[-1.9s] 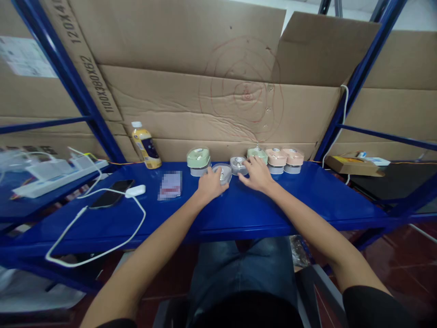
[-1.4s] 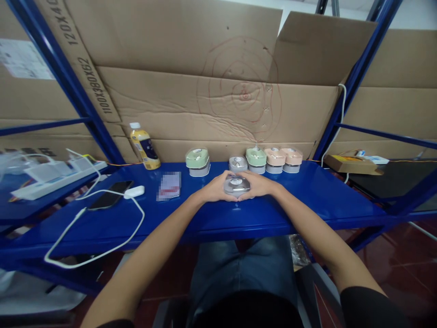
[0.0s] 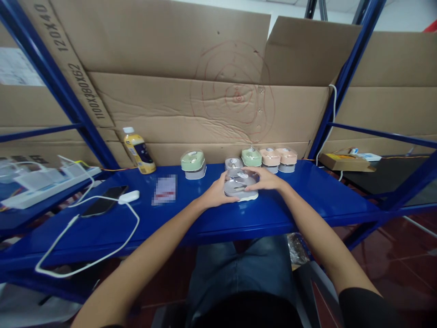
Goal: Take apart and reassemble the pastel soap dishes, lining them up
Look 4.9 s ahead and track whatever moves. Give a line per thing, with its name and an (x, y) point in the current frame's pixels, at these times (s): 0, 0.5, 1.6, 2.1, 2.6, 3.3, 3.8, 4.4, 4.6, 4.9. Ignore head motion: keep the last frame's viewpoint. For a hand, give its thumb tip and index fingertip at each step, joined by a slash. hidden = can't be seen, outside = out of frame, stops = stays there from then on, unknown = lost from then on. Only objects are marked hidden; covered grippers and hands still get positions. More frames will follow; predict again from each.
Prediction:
grey soap dish: (239, 187) (239, 188) (217, 168) stops
green soap dish: (193, 160) (193, 160) (193, 160) (196, 159) (238, 182) (235, 180) (235, 182) (238, 189) stops
clear soap dish lid: (244, 177) (240, 184) (217, 164) stops
left hand: (239, 200)/(232, 170) (240, 201)/(230, 166) (226, 173)/(215, 166) (203, 162)/(185, 154) (235, 197)/(232, 167) (231, 186)/(233, 183) (232, 189)/(232, 180) (239, 202)/(231, 168) (239, 204)/(232, 168) (238, 205)/(234, 169)
right hand: (246, 191)/(239, 170) (244, 197)/(236, 176) (240, 177)/(241, 171) (240, 178)/(240, 173) (238, 194)/(236, 165) (253, 167)/(257, 158) (252, 168)/(253, 160) (239, 196)/(231, 178) stops

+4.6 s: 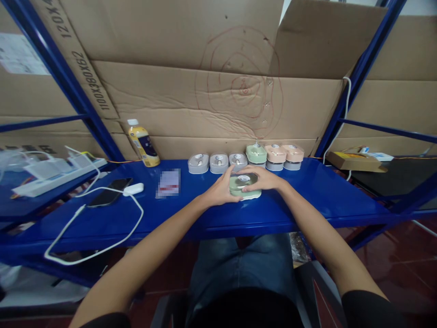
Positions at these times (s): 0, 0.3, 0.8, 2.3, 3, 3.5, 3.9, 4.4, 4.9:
green soap dish: (244, 185) (245, 186) (246, 188) (239, 152) stops
grey soap dish: (199, 164) (199, 164) (199, 164) (199, 164) (200, 163) (240, 176) (242, 184) (239, 173) (241, 184)
left hand: (243, 200)/(237, 164) (241, 202)/(239, 165) (244, 206)/(242, 169) (244, 150)/(229, 148) (208, 167)/(196, 158) (230, 189)/(237, 165) (239, 201)/(239, 170) (232, 178)/(236, 175) (240, 192)/(239, 175)
right hand: (242, 192)/(233, 175) (243, 193)/(233, 175) (244, 196)/(234, 178) (274, 148)/(265, 154) (271, 150)/(263, 155) (245, 188)/(243, 160) (240, 194)/(236, 169) (258, 162)/(260, 156) (253, 177)/(250, 160)

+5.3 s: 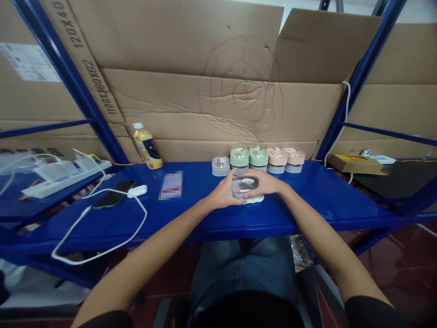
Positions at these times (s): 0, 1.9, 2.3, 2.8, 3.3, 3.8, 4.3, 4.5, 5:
grey soap dish: (244, 187) (206, 157) (196, 158) stops
pink soap dish: (295, 156) hidden (272, 156) (254, 163) (241, 186) (244, 185) (228, 164) (242, 183) (244, 184)
left hand: (246, 202)/(239, 168) (200, 152)/(201, 152) (194, 154)/(186, 151) (241, 185)/(234, 159) (244, 203)/(242, 172) (242, 193)/(245, 186) (227, 171)/(227, 170) (241, 191)/(239, 176) (248, 199)/(238, 167)

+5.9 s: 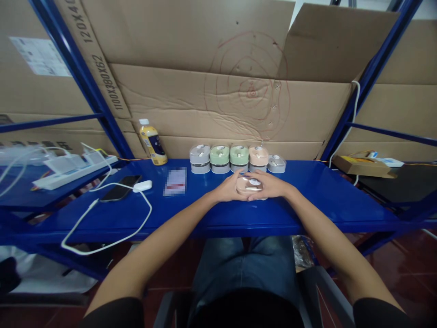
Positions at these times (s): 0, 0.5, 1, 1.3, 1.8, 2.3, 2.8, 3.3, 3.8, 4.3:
pink soap dish: (249, 185) (303, 182) (292, 163) stops
grey soap dish: (277, 164) (277, 164) (277, 164) (275, 164) (284, 182) (251, 188) (243, 173) (254, 187) (256, 190) (264, 191)
clear soap dish lid: (277, 160) (277, 160) (277, 160) (275, 162) (283, 178) (273, 162) (280, 163) (255, 182) (255, 187) (264, 188)
left hand: (251, 202)/(246, 170) (247, 191)/(247, 177) (247, 192)/(246, 181) (247, 192)/(246, 183) (250, 199)/(247, 177) (248, 201)/(252, 190) (242, 184)/(241, 176) (252, 205)/(247, 166) (253, 207)/(250, 167) (252, 200)/(251, 176)
right hand: (249, 201)/(242, 174) (301, 185)/(304, 172) (293, 157)/(300, 155) (271, 170)/(272, 159) (270, 184)/(281, 171) (263, 170)/(270, 152) (269, 169)/(274, 156) (257, 201)/(243, 177) (256, 204)/(241, 182) (267, 208)/(261, 181)

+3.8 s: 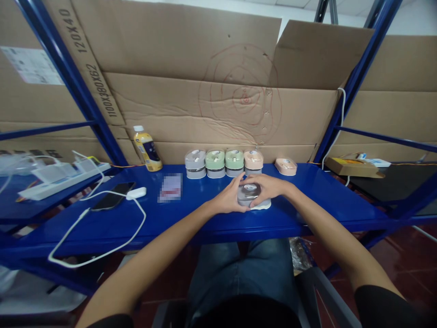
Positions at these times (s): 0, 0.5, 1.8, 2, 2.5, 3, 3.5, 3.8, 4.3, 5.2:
grey soap dish: (251, 194) (259, 195) (271, 167) stops
pink soap dish: (253, 159) (253, 159) (253, 159) (252, 159) (253, 160) (242, 189) (244, 187) (231, 166) (245, 189) (246, 192)
clear soap dish lid: (251, 190) (259, 191) (270, 164) stops
left hand: (249, 211)/(245, 171) (248, 204)/(247, 180) (245, 199)/(246, 184) (245, 199)/(246, 184) (243, 188)/(235, 168) (243, 204)/(240, 174) (242, 193)/(245, 191) (225, 171)/(228, 173) (246, 202)/(238, 173) (245, 205)/(241, 176)
right hand: (252, 207)/(237, 186) (263, 212)/(256, 185) (263, 165)/(269, 159) (246, 165)/(258, 155) (259, 168)/(258, 153) (245, 206)/(236, 178) (263, 168)/(263, 161) (263, 165)/(263, 159) (251, 197)/(241, 174) (251, 208)/(241, 179)

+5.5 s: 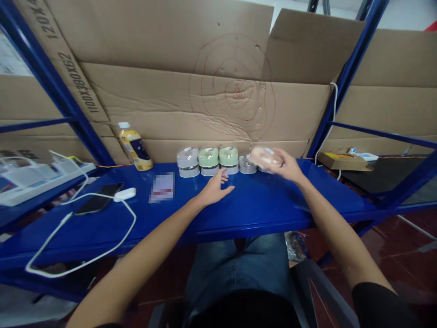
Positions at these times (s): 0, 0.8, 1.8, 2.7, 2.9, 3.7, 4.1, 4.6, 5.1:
pink soap dish: (266, 159) (282, 154) stops
grey soap dish: (247, 164) (247, 164) (238, 189) (238, 187) (239, 187) (250, 176) (245, 162) stops
green soap dish: (228, 156) (228, 156) (228, 156) (228, 156) (228, 156) (228, 156) (228, 156) (227, 155) (237, 184)
left hand: (234, 188)/(229, 169) (234, 188)/(231, 171) (241, 201)/(241, 190) (242, 202)/(233, 168) (242, 203)/(232, 166) (235, 188)/(234, 178) (234, 186)/(233, 177) (231, 183)/(231, 175) (232, 192)/(228, 169)
right hand: (265, 168)/(269, 150) (248, 168)/(250, 155) (250, 172)/(253, 159) (246, 194)/(237, 172) (242, 201)/(231, 179) (253, 189)/(252, 172) (237, 164)/(242, 154) (224, 160)/(234, 151) (249, 191)/(238, 173)

